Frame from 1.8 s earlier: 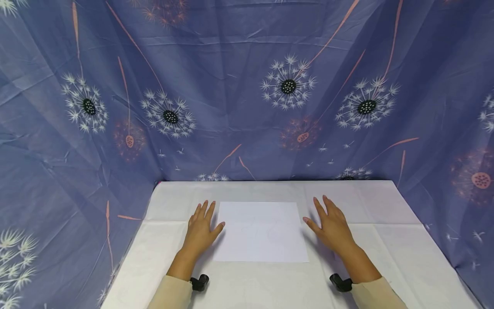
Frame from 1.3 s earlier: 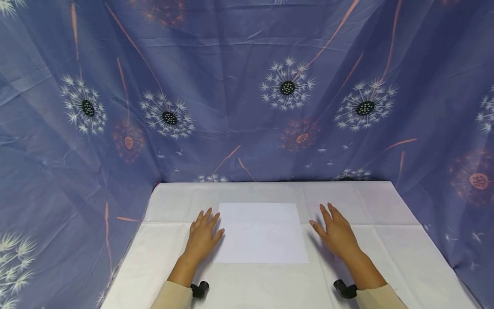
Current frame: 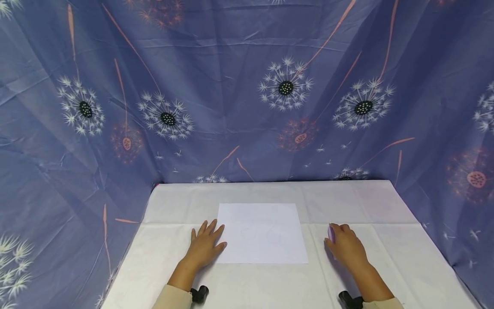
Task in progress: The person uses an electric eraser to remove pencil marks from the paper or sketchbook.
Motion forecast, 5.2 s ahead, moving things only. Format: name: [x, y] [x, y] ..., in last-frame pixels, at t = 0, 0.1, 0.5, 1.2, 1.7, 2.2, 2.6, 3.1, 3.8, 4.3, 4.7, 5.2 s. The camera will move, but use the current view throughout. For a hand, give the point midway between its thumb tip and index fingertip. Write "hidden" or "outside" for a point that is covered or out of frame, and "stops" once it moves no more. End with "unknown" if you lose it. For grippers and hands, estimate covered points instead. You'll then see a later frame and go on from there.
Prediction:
light purple electric eraser: [331, 234] [331, 234] [331, 233] [325, 236] [315, 231] [313, 232] [310, 233] [304, 234] [303, 234] [300, 234] stops
right hand: [334, 234] [335, 235] [337, 234] [327, 226] [316, 232] [313, 233] [309, 234] [306, 235] [304, 236] [301, 235] stops

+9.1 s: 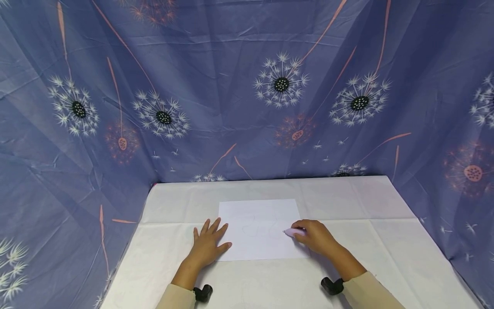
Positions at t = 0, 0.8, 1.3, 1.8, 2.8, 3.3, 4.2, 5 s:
light purple electric eraser: [296, 232] [294, 237] [293, 238] [294, 237] [291, 239] stops
right hand: [298, 233] [296, 238] [296, 239] [295, 239] [293, 240] stops

